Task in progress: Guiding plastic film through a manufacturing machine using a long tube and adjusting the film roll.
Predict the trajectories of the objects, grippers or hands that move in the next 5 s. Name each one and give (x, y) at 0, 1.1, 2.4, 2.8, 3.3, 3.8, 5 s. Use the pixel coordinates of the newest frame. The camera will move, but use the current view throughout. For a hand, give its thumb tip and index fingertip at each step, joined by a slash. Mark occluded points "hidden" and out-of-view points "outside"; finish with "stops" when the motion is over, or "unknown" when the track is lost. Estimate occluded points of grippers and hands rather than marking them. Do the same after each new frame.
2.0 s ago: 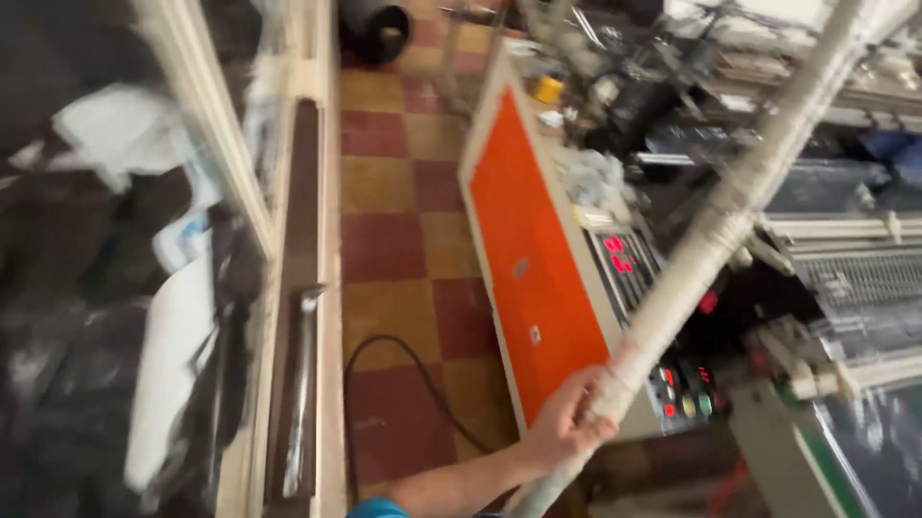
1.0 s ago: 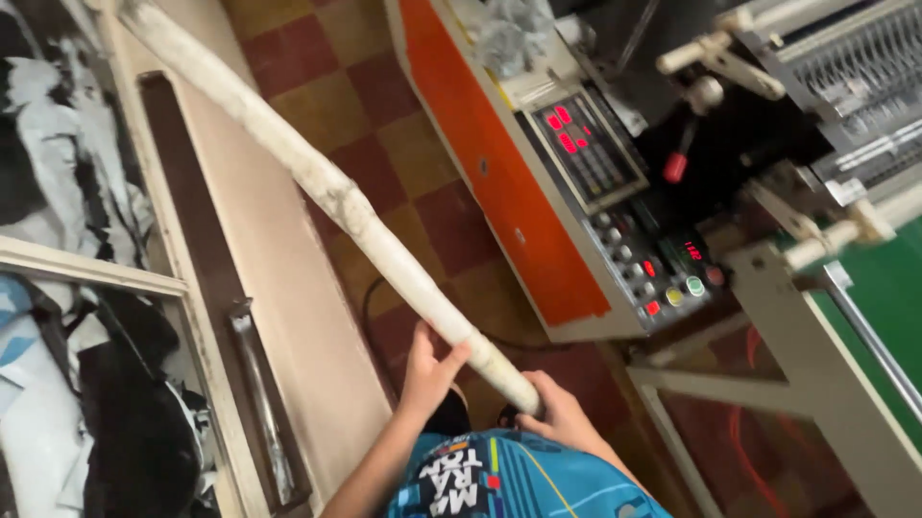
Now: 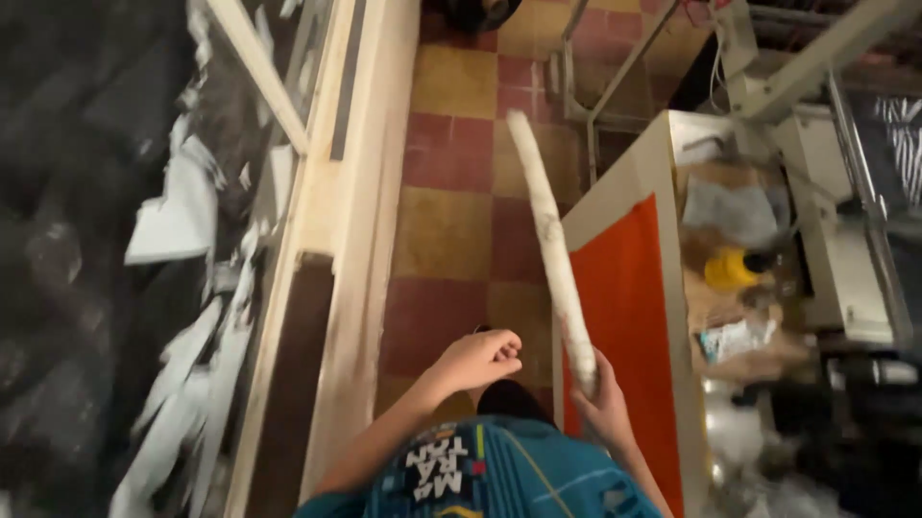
long white tube: (549, 237) outside outside outside outside outside outside
left hand: (518, 364)/(518, 351) outside outside outside outside outside outside
right hand: (574, 391)/(589, 349) outside outside outside outside outside outside

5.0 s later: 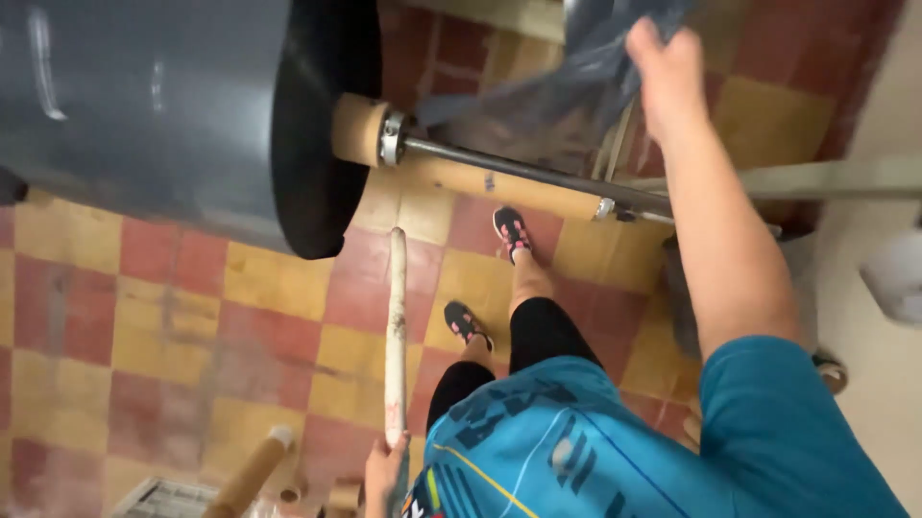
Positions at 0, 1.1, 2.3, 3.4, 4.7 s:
long white tube: (396, 331) (383, 374) (269, 304) (46, 185) (80, 74)
dark grey plastic film strip: (598, 72) (579, 61) (584, 143) hidden outside
left hand: (406, 433)/(401, 449) (390, 444)/(377, 438) (334, 485)/(323, 464) (284, 326)/(261, 324) (292, 299)/(261, 286)
right hand: (638, 24)/(632, 34) (524, 406)/(529, 373) (499, 460)/(530, 470) unknown

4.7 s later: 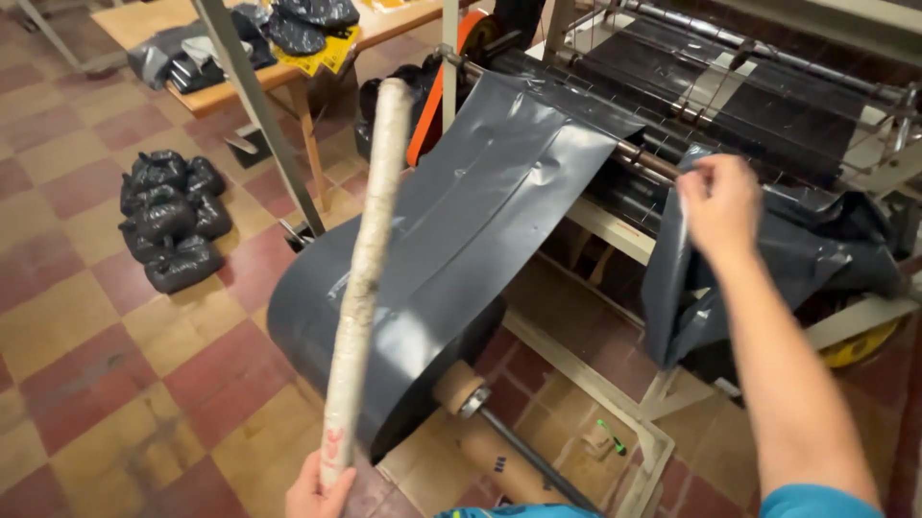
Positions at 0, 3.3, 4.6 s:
long white tube: (362, 288) outside outside
dark grey plastic film strip: (771, 259) hidden outside
left hand: (351, 474)/(336, 451) outside outside
right hand: (687, 184)/(694, 170) outside outside

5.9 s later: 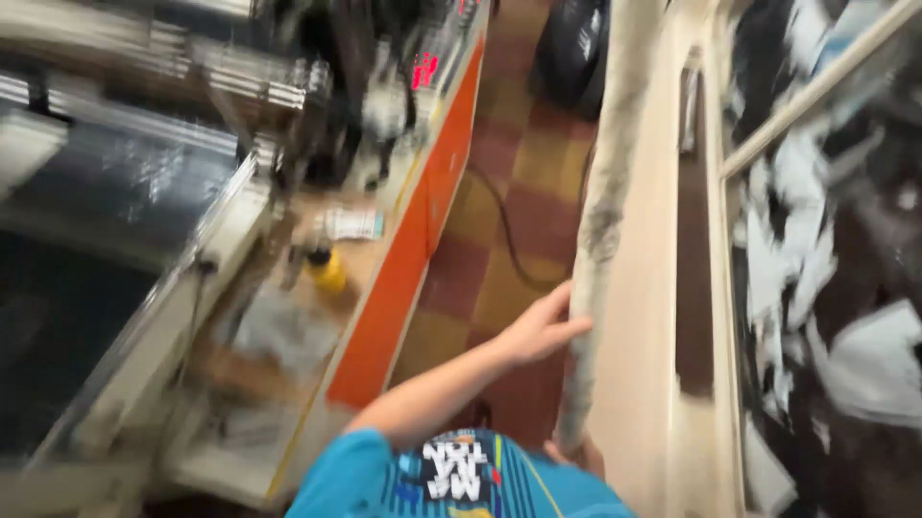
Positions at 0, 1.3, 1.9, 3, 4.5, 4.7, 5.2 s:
long white tube: (601, 230) outside outside outside hidden hidden outside
left hand: (590, 321)/(595, 283) (550, 12)/(550, 12) outside outside outside outside outside
right hand: (545, 444)/(557, 432) (604, 16)/outside outside outside outside outside outside

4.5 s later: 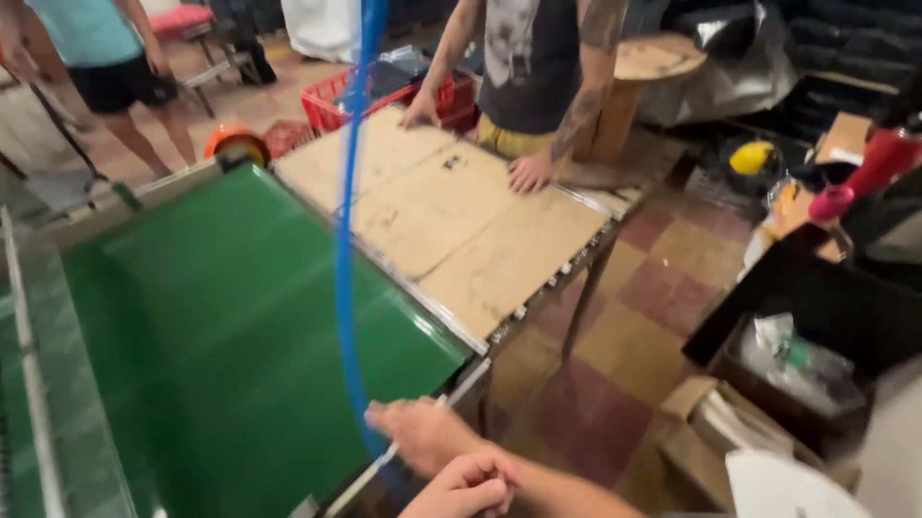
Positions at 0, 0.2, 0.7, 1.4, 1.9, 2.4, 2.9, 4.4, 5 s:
left hand: (500, 480)/(510, 480) (471, 353)/(484, 349) (406, 272)/(418, 275) (448, 276)/(442, 253) (541, 280)/(494, 303) (545, 204)/(530, 217) (548, 256)/(524, 266) (552, 267)/(525, 282) (555, 268)/(531, 281)
right hand: (407, 423)/(385, 399) (461, 399)/(446, 395) (547, 283)/(532, 284) (562, 169)/(532, 182) (553, 165)/(527, 182) (523, 246)/(521, 251) (544, 265)/(543, 268) (540, 255)/(542, 258) (538, 258)/(539, 262)

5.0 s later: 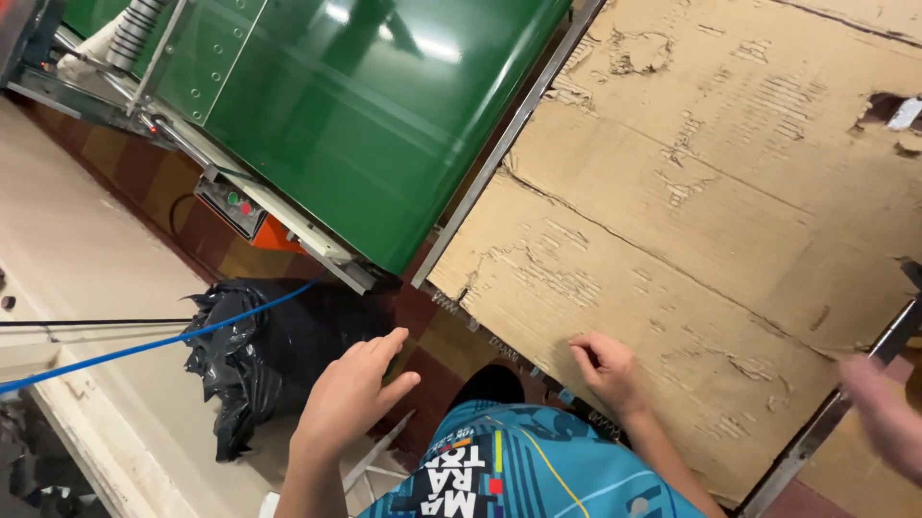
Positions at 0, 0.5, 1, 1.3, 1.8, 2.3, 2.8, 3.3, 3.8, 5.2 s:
left hand: (411, 377)/(404, 342) (397, 390)/(390, 351) (403, 384)/(396, 342) (440, 344)/(433, 297) (452, 330)/(442, 288) (542, 303)/(530, 258) (550, 312)/(546, 275) (555, 294)/(550, 257) (463, 387)/(464, 380) (369, 396)/(373, 397)
right hand: (575, 347)/(570, 347) (578, 341)/(573, 340) (586, 329)/(592, 338) (600, 313)/(603, 320) (606, 322)/(610, 331) (602, 330)/(611, 307) (607, 347)/(630, 309) (609, 324)/(634, 289) (503, 318)/(493, 300) (149, 243)/(149, 190)

